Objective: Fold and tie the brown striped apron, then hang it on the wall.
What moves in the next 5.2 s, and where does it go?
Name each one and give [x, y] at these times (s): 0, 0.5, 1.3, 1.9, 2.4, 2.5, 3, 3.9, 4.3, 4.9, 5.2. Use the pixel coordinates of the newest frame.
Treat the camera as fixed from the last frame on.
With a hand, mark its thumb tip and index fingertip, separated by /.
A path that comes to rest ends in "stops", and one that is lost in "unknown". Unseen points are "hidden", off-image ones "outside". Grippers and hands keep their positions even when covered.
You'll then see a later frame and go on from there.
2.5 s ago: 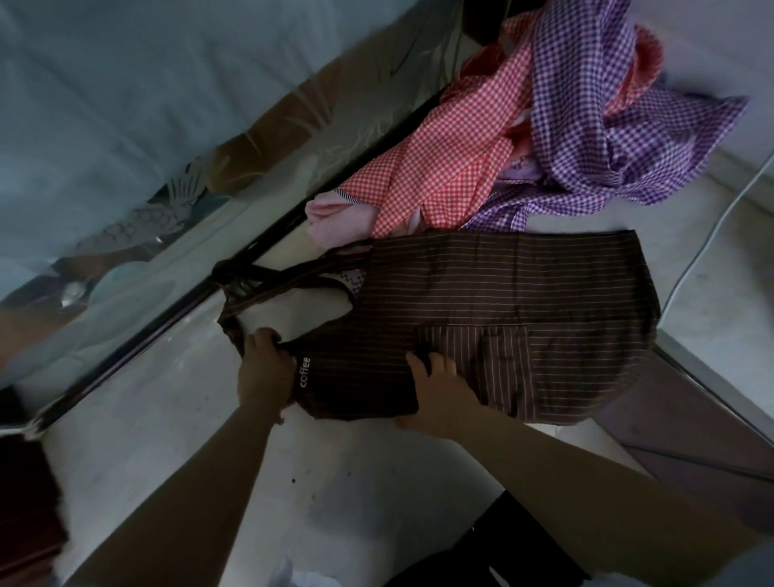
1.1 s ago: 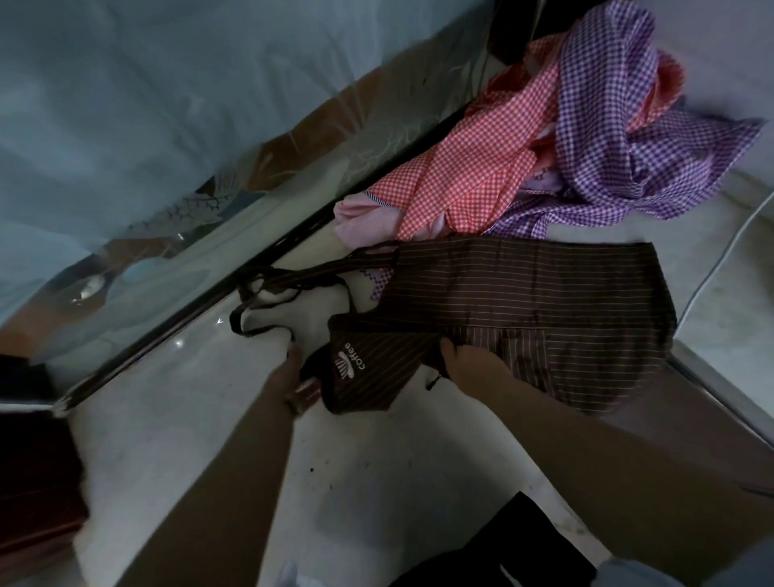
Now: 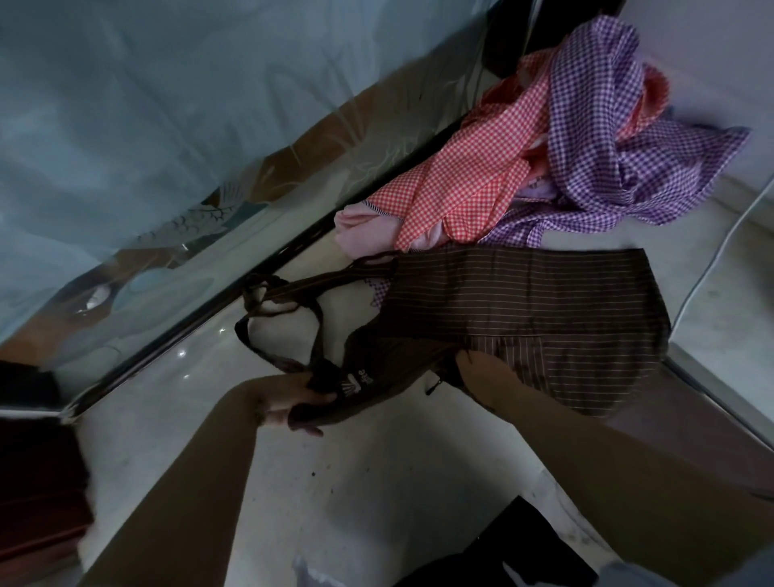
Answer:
brown striped apron: [496, 324] [487, 333] [454, 347] [453, 344] [452, 345] [452, 346] [448, 342] [441, 347] [439, 358] stops
left hand: [329, 397]/[332, 389] [293, 375]/[269, 389] [358, 362]/[343, 330] [397, 263]/[394, 280] [409, 269]/[392, 281] [407, 265]/[395, 271] [393, 263]/[393, 256] [374, 280]/[366, 276] [314, 301]/[281, 291] [221, 338]/[218, 346] [163, 294]/[174, 292]
right hand: [478, 405]/[470, 377] [457, 420]/[437, 378] [453, 387]/[451, 342] [457, 384]/[451, 323] [456, 383]/[451, 324] [453, 377]/[450, 324] [418, 243]/[420, 246] [426, 92]/[421, 102] [393, 309]/[387, 288] [401, 347]/[396, 298] [389, 308]/[396, 297]

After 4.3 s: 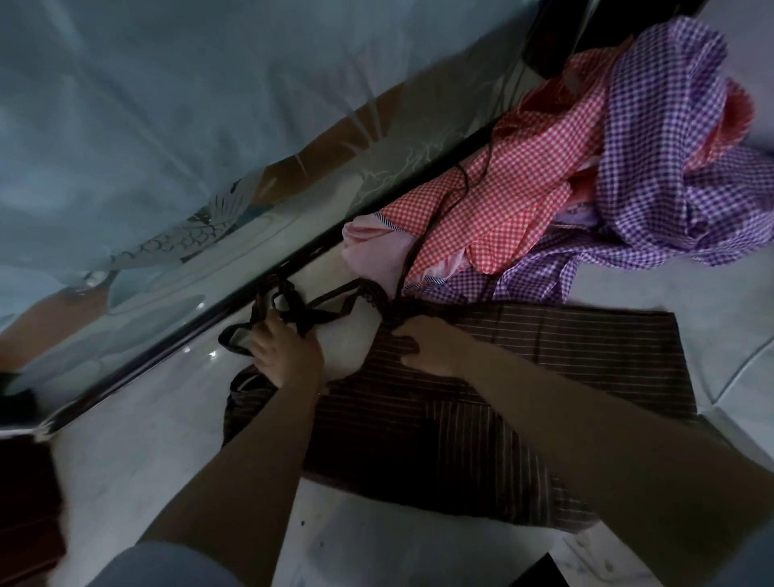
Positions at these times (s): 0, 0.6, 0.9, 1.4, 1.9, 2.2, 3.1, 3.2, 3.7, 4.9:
brown striped apron: [450, 408] [446, 406] [444, 410] [500, 410] [506, 414] [510, 417] [514, 417] [518, 418] [515, 415] [487, 416]
left hand: [315, 329]/[279, 315] [208, 365]/[206, 371] [140, 323]/[154, 319] [516, 449]/[499, 383] [340, 363]/[336, 359] [347, 374]/[352, 385] [406, 347]/[414, 326] [408, 333]/[411, 313] [393, 332]/[390, 343] [447, 353]/[443, 313]
right hand: [402, 350]/[397, 321] [408, 389]/[405, 330] [398, 345]/[406, 329] [530, 318]/[469, 355] [601, 364]/[607, 362] [611, 369]/[618, 365] [597, 379]/[597, 358] [625, 381]/[630, 355] [657, 426]/[657, 417] [548, 363]/[531, 384]

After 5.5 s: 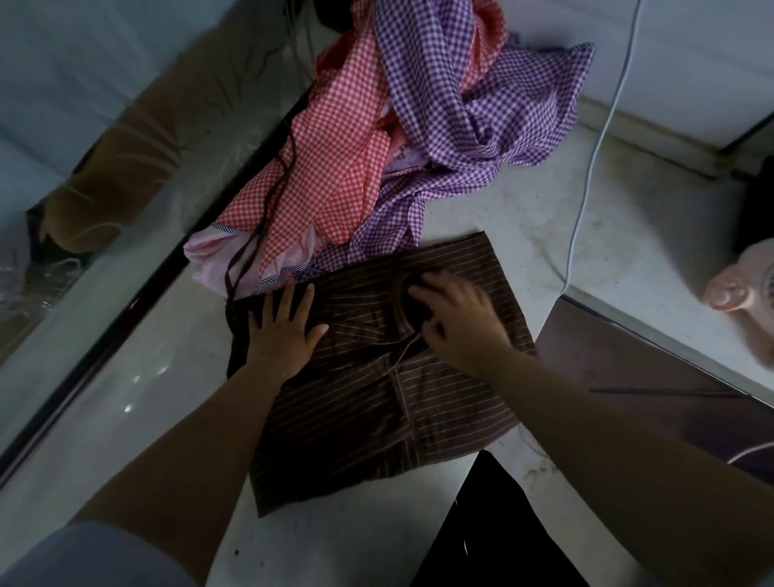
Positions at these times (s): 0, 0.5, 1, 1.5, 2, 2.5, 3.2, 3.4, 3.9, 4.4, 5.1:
brown striped apron: [377, 369] [388, 367] [389, 371] [389, 361] [364, 379] [349, 352] [348, 346] [356, 346] [363, 359] [383, 363] [398, 360]
left hand: [326, 323]/[310, 286] [367, 474]/[360, 412] [333, 505]/[342, 449] [314, 461]/[329, 420] [245, 435]/[263, 426] [218, 367]/[225, 350] [334, 370]/[318, 335] [343, 381]/[324, 337] [342, 391]/[325, 344] [307, 385]/[296, 356] [276, 387]/[257, 394]
right hand: [426, 322]/[418, 284] [424, 455]/[404, 401] [418, 480]/[412, 466] [414, 456]/[403, 405] [459, 336]/[450, 331] [421, 274]/[414, 256] [444, 304]/[467, 275] [480, 275]/[487, 302] [493, 299]/[512, 308] [366, 399]/[358, 357] [375, 404]/[366, 364]

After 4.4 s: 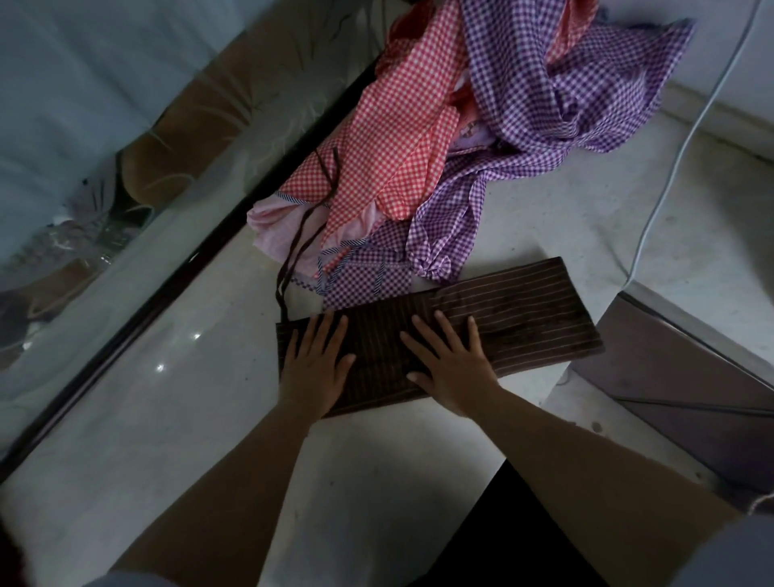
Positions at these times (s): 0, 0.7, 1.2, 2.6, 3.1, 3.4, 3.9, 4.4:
brown striped apron: [429, 339] [445, 337] [449, 347] [465, 329] [470, 332] [473, 336] [480, 336] [478, 330]
left hand: [354, 351]/[344, 323] [323, 350]/[303, 356] [395, 360]/[422, 348] [407, 327]/[405, 331] [424, 284]/[430, 311] [472, 335]/[457, 293] [493, 309]/[490, 286] [490, 357]/[495, 321]
right hand: [410, 372]/[405, 331] [420, 377]/[412, 338] [453, 420]/[428, 368] [500, 345]/[501, 354] [509, 345]/[500, 364] [506, 356]/[497, 378] [502, 342]/[504, 357] [519, 281]/[524, 285]

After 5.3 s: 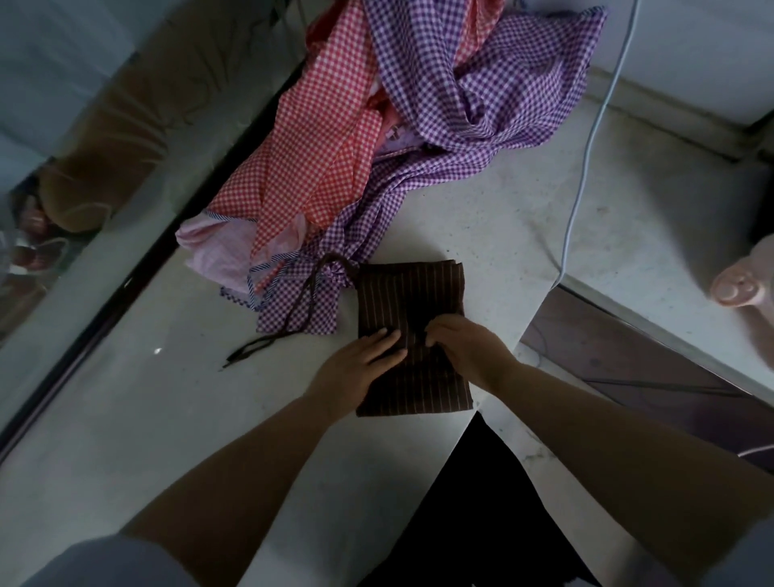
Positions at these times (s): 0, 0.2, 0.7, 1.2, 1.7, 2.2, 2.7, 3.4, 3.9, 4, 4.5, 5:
brown striped apron: [412, 339] [411, 338] [411, 328] [412, 317] [410, 322] [412, 321] [410, 318] [417, 313] [421, 324] [423, 312] [371, 150] [216, 91]
left hand: [376, 373]/[402, 349] [359, 381]/[395, 345] [382, 390]/[383, 329] [377, 303]/[361, 308] [376, 314]/[369, 333] [375, 310]/[346, 289] [383, 361]/[377, 334] [397, 308]/[388, 281] [399, 370]/[384, 312] [427, 345]/[410, 279] [347, 121]/[388, 159] [201, 97]/[258, 92]
right hand: [446, 352]/[428, 345] [471, 358]/[431, 340] [449, 366]/[430, 327] [440, 294]/[456, 300] [435, 294]/[458, 302] [420, 373]/[401, 331] [433, 349]/[423, 318] [429, 323]/[435, 282] [428, 350]/[431, 299] [430, 338]/[428, 286] [451, 37]/[380, 125] [326, 141]/[338, 165]

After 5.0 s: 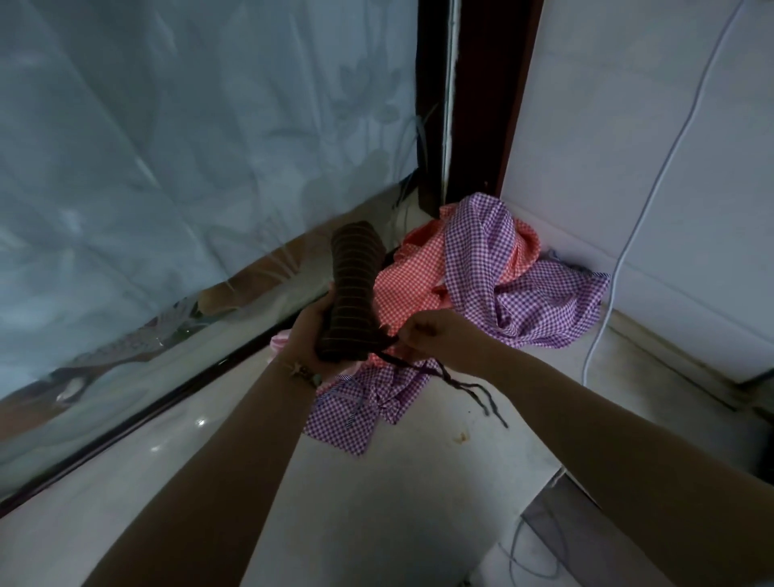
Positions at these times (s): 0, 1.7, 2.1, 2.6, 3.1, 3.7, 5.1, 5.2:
brown striped apron: [352, 293] [373, 278] [378, 307] [377, 314] [385, 278] [357, 246] [326, 242] [353, 265]
left hand: [342, 291]/[372, 295] [355, 249]/[376, 268] [399, 285]/[354, 272] [369, 272]/[363, 301] [374, 255]/[391, 283] [356, 237]/[395, 259] [303, 227]/[336, 238] [330, 235]/[353, 241]
right hand: [400, 331]/[403, 345] [451, 235]/[459, 246] [404, 176]/[406, 204] [418, 211]/[409, 238] [442, 258]/[428, 267] [431, 239]/[426, 257] [431, 305]/[439, 325] [435, 288]/[445, 310]

